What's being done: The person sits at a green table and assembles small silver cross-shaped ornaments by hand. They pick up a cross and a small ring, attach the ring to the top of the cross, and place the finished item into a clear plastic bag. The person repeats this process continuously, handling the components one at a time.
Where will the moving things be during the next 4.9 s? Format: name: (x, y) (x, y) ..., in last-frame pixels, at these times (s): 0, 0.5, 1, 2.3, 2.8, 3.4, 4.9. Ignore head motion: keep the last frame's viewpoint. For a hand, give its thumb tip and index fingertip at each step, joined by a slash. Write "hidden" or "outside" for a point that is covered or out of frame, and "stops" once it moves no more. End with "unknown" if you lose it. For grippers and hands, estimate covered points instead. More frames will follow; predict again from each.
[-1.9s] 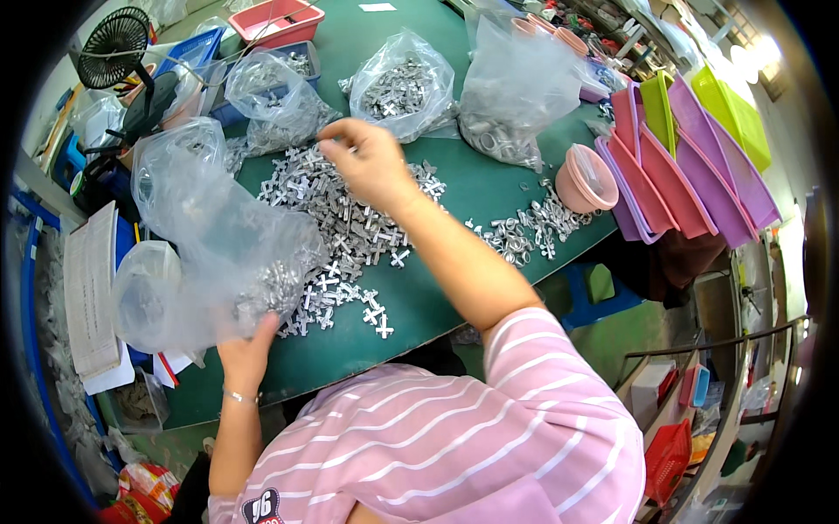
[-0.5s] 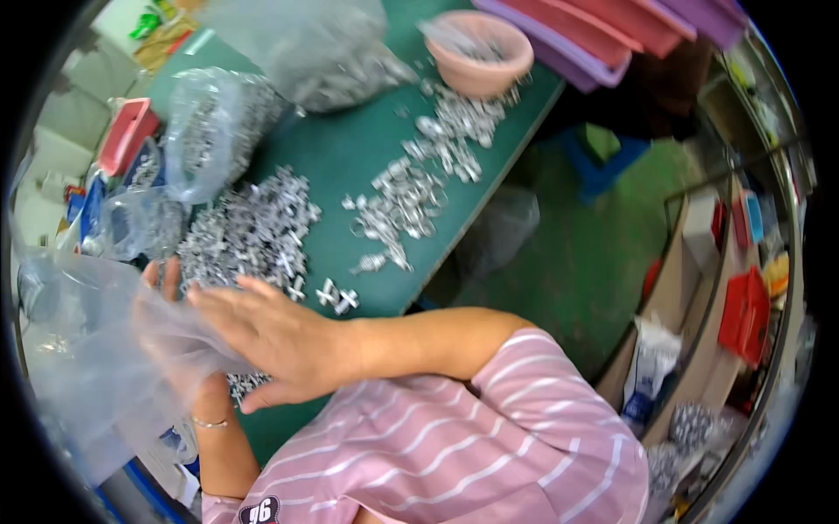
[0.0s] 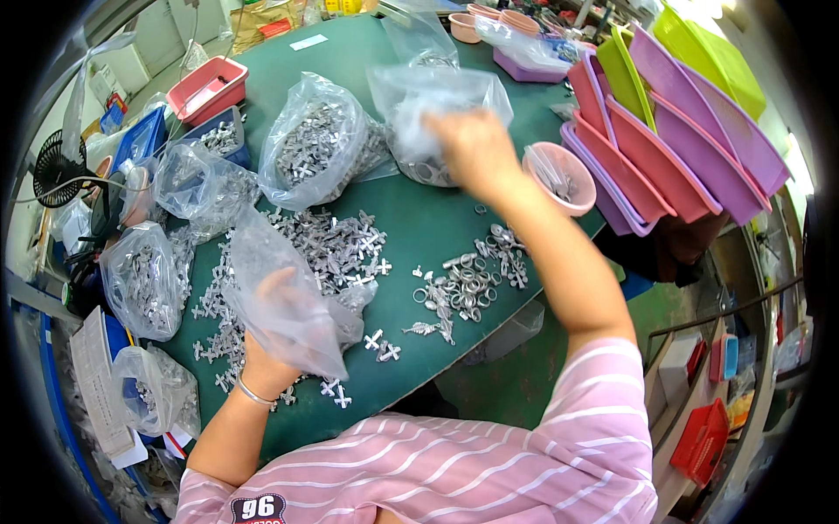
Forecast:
clear plastic bag of silver crosses: (295, 299) (329, 324) (336, 335) (149, 279) outside (384, 34) (367, 62)
large clear plastic bag of metal parts: (439, 124) (436, 145) (446, 110) (381, 129) (426, 128) (427, 121) (429, 119)
left hand: (315, 321)/(287, 275) (343, 356)/(318, 272) (337, 354)/(317, 287) (297, 139)/(305, 130) (413, 102)/(418, 75) (396, 79)/(386, 72) (290, 191)/(287, 161)
right hand: (448, 146)/(429, 119) (435, 182)/(437, 158) (500, 4)/(497, 4) (480, 141)/(463, 173) outside (440, 40)/(441, 49) (495, 83)/(507, 81)

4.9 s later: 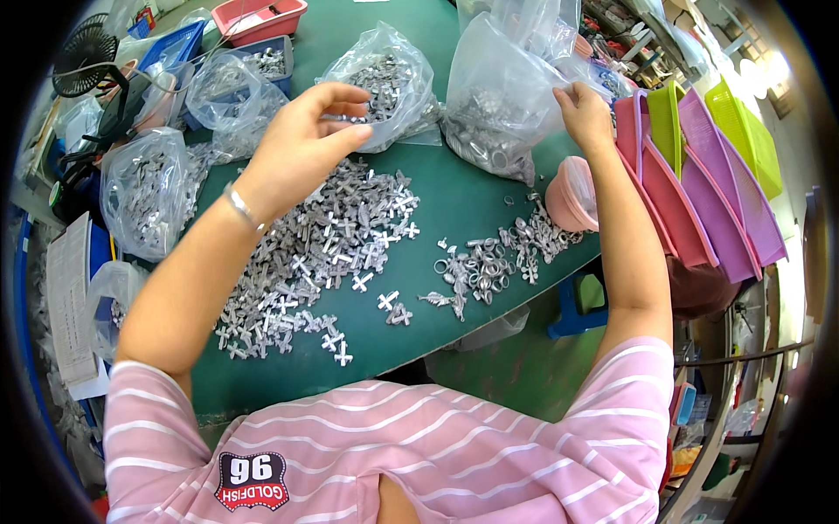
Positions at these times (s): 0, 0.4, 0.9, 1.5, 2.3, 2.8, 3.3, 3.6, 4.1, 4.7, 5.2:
large clear plastic bag of metal parts: (501, 105) (469, 139) (509, 106) (396, 151) stops
silver cross ornament: hidden hidden hidden hidden (325, 324) (319, 335) (316, 341) (304, 341) (298, 365) (299, 348) (286, 360)
left hand: (364, 128)/(363, 98) (174, 251)/(171, 219) (196, 301)/(191, 276) (207, 320)/(204, 295) (295, 344)/(299, 328) (304, 344)/(308, 332) (293, 338)/(310, 330) (278, 330)/(301, 322) (279, 338)/(301, 329) (280, 340)/(295, 318) (277, 341)/(286, 334)
right hand: (556, 92)/(566, 93) (512, 155)/(537, 117) (480, 96)/(488, 68) (458, 135)/(461, 120) (338, 332)/(342, 328) (332, 349)/(340, 338) (328, 353)/(328, 350) (326, 352)/(325, 339) (319, 368)/(313, 361) (316, 358)/(310, 350) (327, 329)/(323, 314)

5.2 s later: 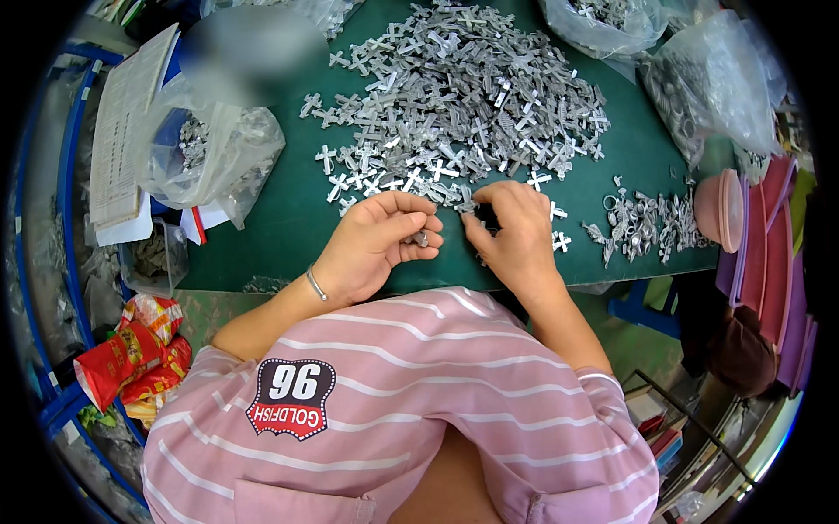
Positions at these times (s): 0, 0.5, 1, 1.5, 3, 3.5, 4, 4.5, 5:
silver cross ornament: (465, 203) (465, 225) hidden hidden hidden hidden hidden hidden hidden
silver cross ornament: hidden hidden (484, 230) (468, 226) (458, 235) (463, 236) (257, 135) hidden hidden
handful of silver crosses: hidden hidden (421, 243) (414, 228) (419, 230) (418, 232) (201, 173) (357, 202) (370, 204)
left hand: (419, 212)/(431, 207) (433, 221)/(443, 215) (427, 216)/(440, 212) (446, 234)/(449, 224) (445, 234)/(447, 228) (442, 228)/(449, 232) (255, 156)/(249, 144) (386, 201)/(386, 188) (420, 206)/(425, 212)
right hand: (476, 217)/(483, 198) (484, 230)/(480, 211) (489, 239)/(495, 215) (490, 210)/(475, 216) (477, 225)/(465, 226) (483, 220)/(467, 225) (490, 215)/(479, 215) (449, 199)/(453, 187) (452, 222)/(467, 206)

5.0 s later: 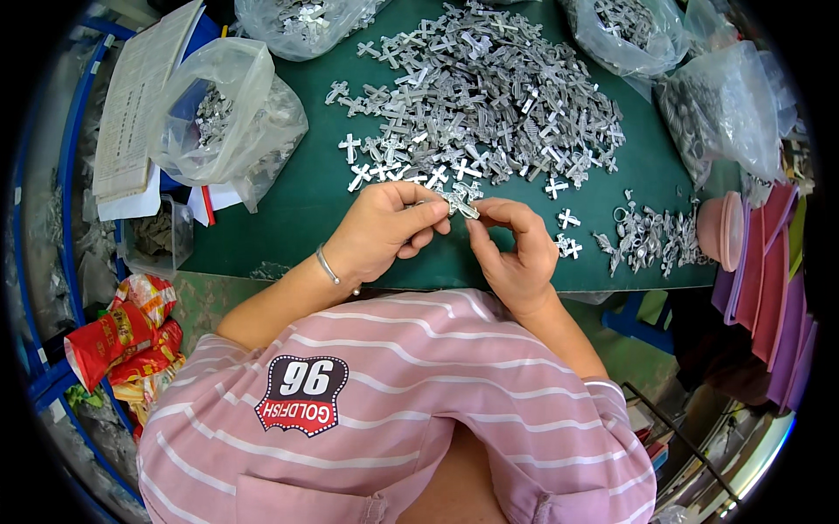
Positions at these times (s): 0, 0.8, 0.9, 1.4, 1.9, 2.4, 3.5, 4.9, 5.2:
handful of silver crosses: (393, 197) (410, 201) (401, 194) (394, 196) (384, 191) (380, 195) (407, 208) (406, 229) (406, 228)
silver cross ornament: (461, 204) (469, 216) (473, 229) (479, 230) hidden hidden hidden hidden hidden
silver cross ornament: hidden hidden hidden hidden hidden (427, 187) (458, 202) stops
left hand: (442, 203)/(445, 210) (434, 201)/(442, 200) (424, 196)/(433, 194) (417, 197)/(425, 194) (406, 188)/(412, 184) (408, 193)/(411, 187) (435, 207)/(441, 204) (433, 205)/(438, 206) (437, 212)/(437, 209)
right hand: (472, 221)/(490, 207) (480, 236)/(489, 227) (487, 241)/(495, 232) (488, 208)/(491, 197) (460, 210)/(463, 202) (443, 191)/(444, 174) (470, 214)/(487, 202) (486, 202)/(471, 181) (483, 203)/(468, 184)

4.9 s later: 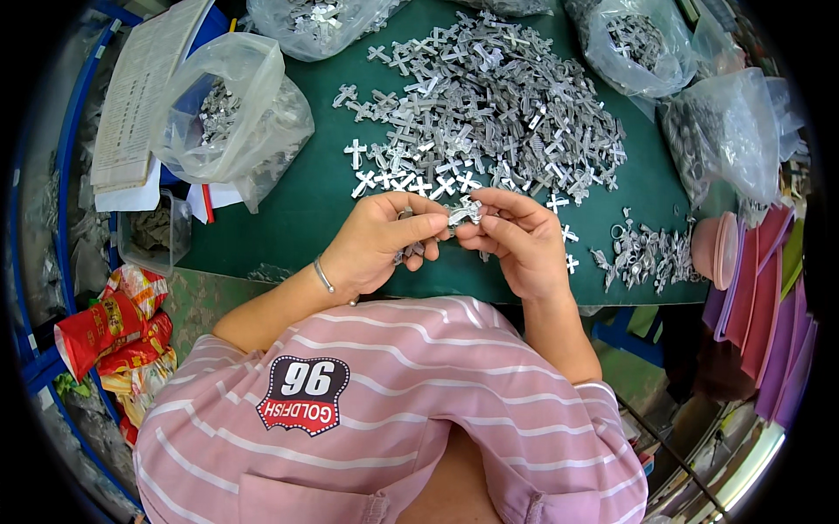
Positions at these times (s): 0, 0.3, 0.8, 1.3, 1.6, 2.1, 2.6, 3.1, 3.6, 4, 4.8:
handful of silver crosses: (409, 238) (409, 237) (408, 236) (407, 235) (407, 236) (160, 161) (389, 207) (410, 236) (408, 227) (425, 222) (367, 204)
silver cross ornament: hidden hidden hidden hidden hidden hidden (444, 194) (450, 214) (458, 214) hidden hidden
left hand: (438, 216)/(442, 217) (441, 223)/(441, 220) (439, 225)/(441, 222) (439, 226)/(439, 223) (439, 224)/(439, 224) (200, 127)/(198, 122) (424, 211)/(425, 194) (433, 211)/(444, 213) (438, 215)/(442, 215) (435, 186)/(444, 189) (371, 210)/(372, 176)

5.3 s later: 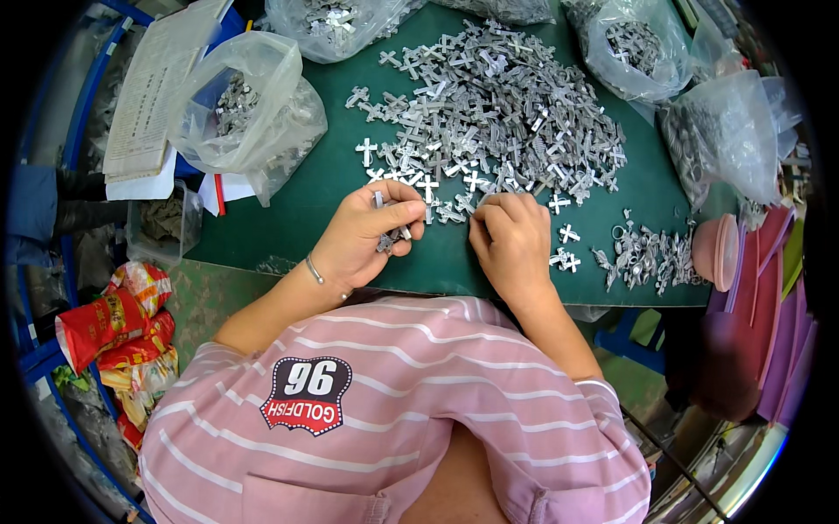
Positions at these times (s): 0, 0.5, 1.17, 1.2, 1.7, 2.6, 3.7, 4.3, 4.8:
handful of silver crosses: (391, 229) (405, 231) (409, 238) (409, 238) (412, 245) (415, 242) (420, 242) (398, 240) (411, 239)
silver cross ornament: hidden hidden hidden hidden (485, 192) (462, 219) (440, 215) hidden hidden
left hand: (417, 204)/(415, 202) (434, 212)/(436, 206) (433, 212)/(442, 210) (433, 212)/(442, 210) (435, 216)/(440, 221) (442, 213)/(445, 222) (430, 201)/(450, 227) (414, 199)/(428, 210) (433, 205)/(440, 208)
right hand: (480, 221)/(483, 216) (479, 226)/(487, 222) (480, 234)/(489, 231) (481, 235)/(489, 232) (490, 199)/(494, 183) (472, 229)/(493, 212) (458, 221)/(456, 205) (485, 204)/(478, 198) (474, 218)/(468, 209)

